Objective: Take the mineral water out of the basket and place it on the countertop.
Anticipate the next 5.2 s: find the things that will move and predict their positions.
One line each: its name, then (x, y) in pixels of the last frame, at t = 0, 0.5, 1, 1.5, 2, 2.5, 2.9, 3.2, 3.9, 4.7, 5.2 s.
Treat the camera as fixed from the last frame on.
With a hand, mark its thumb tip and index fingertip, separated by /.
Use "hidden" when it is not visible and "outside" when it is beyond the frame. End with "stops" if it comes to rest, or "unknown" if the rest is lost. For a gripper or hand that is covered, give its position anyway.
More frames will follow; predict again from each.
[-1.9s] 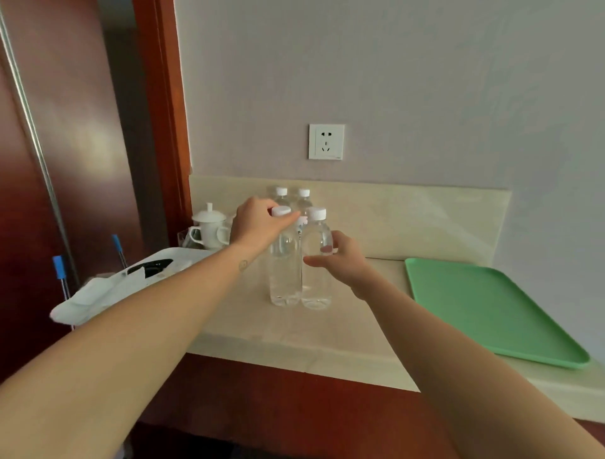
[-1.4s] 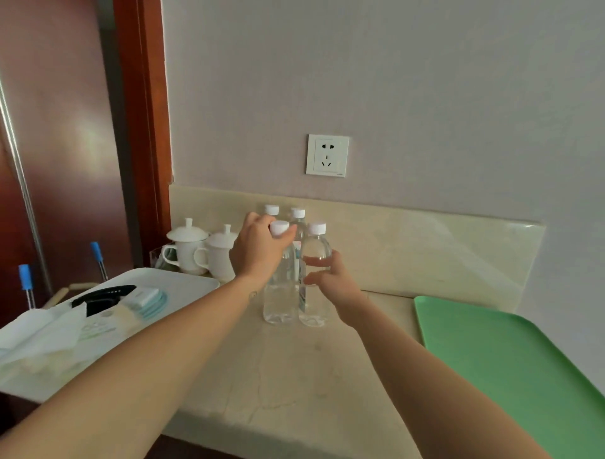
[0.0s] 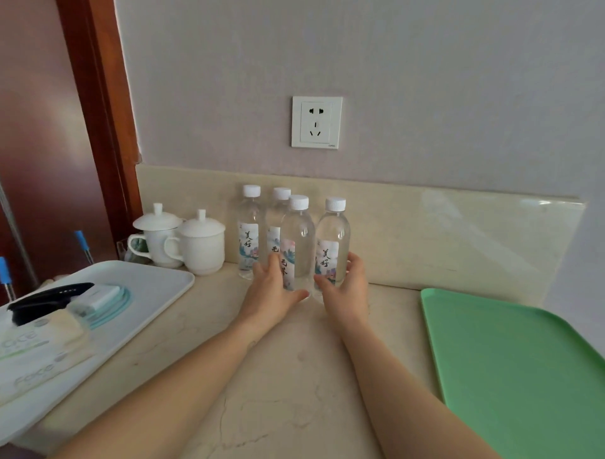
clear water bottle with white cap: (297, 248) (301, 246) (309, 241) (310, 239) (308, 238) (308, 238) (308, 238) (308, 238) (308, 238) hidden hidden
clear water bottle with white cap: (331, 250) (335, 249) (340, 245) (341, 244) (341, 242) (341, 242) (341, 242) (340, 243) (340, 243) hidden hidden
left hand: (310, 292)/(283, 263) (306, 287)/(283, 269) (315, 276)/(296, 262) (318, 274)/(297, 262) (295, 254)/(253, 234) (294, 274)/(238, 227) (290, 267)/(237, 225) (292, 265)/(236, 222) (347, 330)/(299, 232) unknown
right hand: (316, 277)/(340, 254) (320, 277)/(340, 252) (327, 274)/(350, 253) (330, 272)/(353, 252) (328, 269)/(354, 250) (328, 269)/(352, 253) (326, 269)/(358, 250) (332, 272)/(369, 251) (435, 381)/(490, 323) unknown

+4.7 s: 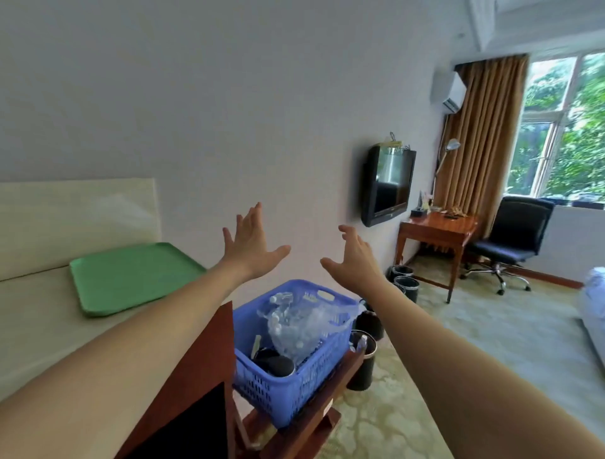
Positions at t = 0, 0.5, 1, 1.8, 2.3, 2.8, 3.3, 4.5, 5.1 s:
clear water bottle with floral label: hidden hidden hidden hidden hidden hidden hidden (287, 299) (292, 254)
clear water bottle with floral label: hidden hidden hidden hidden hidden hidden hidden (306, 298) (301, 247)
left hand: (288, 243)/(256, 201) (366, 246)/(341, 216) (371, 247)/(350, 222) (336, 237)/(318, 221) (309, 244)/(287, 234) (306, 280)/(283, 276) (297, 312)/(279, 310) (287, 295)/(279, 293) (289, 246)/(286, 246)
right hand: (323, 259)/(341, 227) (394, 250)/(404, 228) (394, 251)/(403, 233) (351, 238)/(358, 225) (324, 241)/(324, 230) (317, 272)/(311, 265) (314, 300)/(309, 301) (305, 297)/(298, 296) (295, 243)/(292, 241)

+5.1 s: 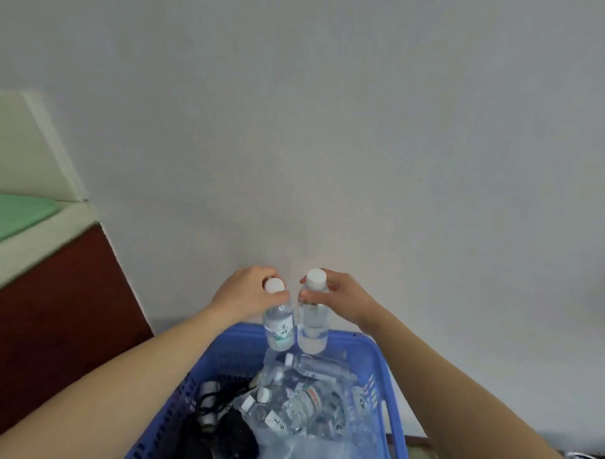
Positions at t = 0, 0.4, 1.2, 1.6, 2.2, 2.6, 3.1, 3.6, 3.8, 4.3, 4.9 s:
clear water bottle with floral label: (278, 317) (164, 291) hidden hidden hidden hidden hidden hidden hidden hidden outside
clear water bottle with floral label: (314, 313) (227, 254) hidden hidden hidden hidden hidden hidden hidden outside outside
left hand: (287, 295)/(282, 291) (168, 237)/(149, 237) unknown
right hand: (301, 296)/(302, 287) (184, 208)/(194, 209) unknown

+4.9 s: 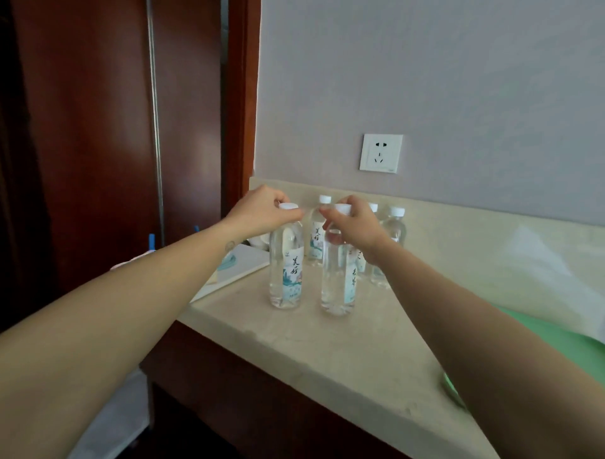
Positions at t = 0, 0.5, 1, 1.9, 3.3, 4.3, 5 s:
clear water bottle with floral label: (286, 257) (315, 242) (309, 235) (300, 232) (300, 235) (295, 232) (290, 226)
clear water bottle with floral label: (339, 261) (345, 250) (331, 239) (313, 234) stops
left hand: (305, 212)/(289, 222) (331, 209)/(325, 213) (328, 210)/(322, 211) (323, 214)/(323, 207) (304, 250)/(312, 200) (315, 240)/(317, 188) (378, 248)/(389, 171)
right hand: (321, 207)/(333, 206) (336, 206)/(349, 210) (331, 202)/(349, 207) (335, 212)/(339, 204) (323, 240)/(346, 208) (319, 235)/(351, 210) (396, 259)/(444, 237)

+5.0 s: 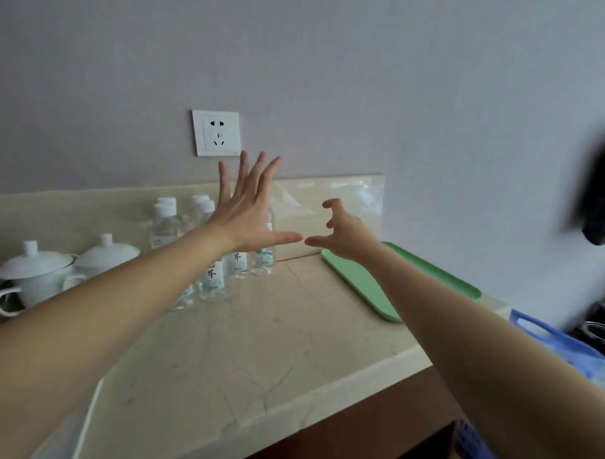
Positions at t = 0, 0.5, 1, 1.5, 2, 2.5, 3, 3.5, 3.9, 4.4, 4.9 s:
left hand: (304, 237)/(279, 156) (482, 251)/(456, 180) outside outside outside outside/(591, 214) (593, 256)/(566, 223) (573, 253)/(536, 229) (571, 263)/(531, 239) (553, 266)/(512, 242) (530, 275)/(491, 253)
right hand: (304, 241)/(326, 208) (479, 255)/(506, 218) outside outside outside outside (599, 253)/outside (594, 248)/(588, 229) (581, 255)/(567, 237) (555, 262)/(538, 243) (529, 271)/(511, 253)

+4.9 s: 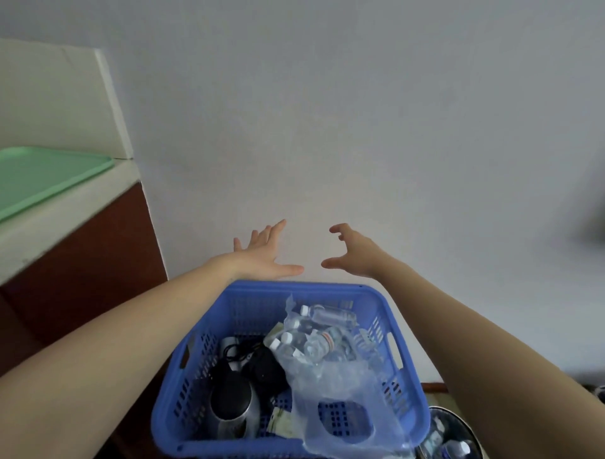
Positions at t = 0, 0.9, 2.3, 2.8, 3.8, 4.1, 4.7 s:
clear water bottle with calligraphy label: (291, 354) (291, 354) (304, 352) (298, 321) outside hidden hidden
clear water bottle with calligraphy label: (329, 315) (329, 315) (329, 315) (309, 308) outside hidden outside
left hand: (304, 269)/(284, 219) (319, 327)/(283, 302) (298, 336)/(290, 340) (288, 301)/(283, 299) outside unknown
right hand: (321, 264)/(332, 230) (329, 321)/(323, 297) (315, 335)/(334, 332) (308, 302)/(303, 297) outside unknown

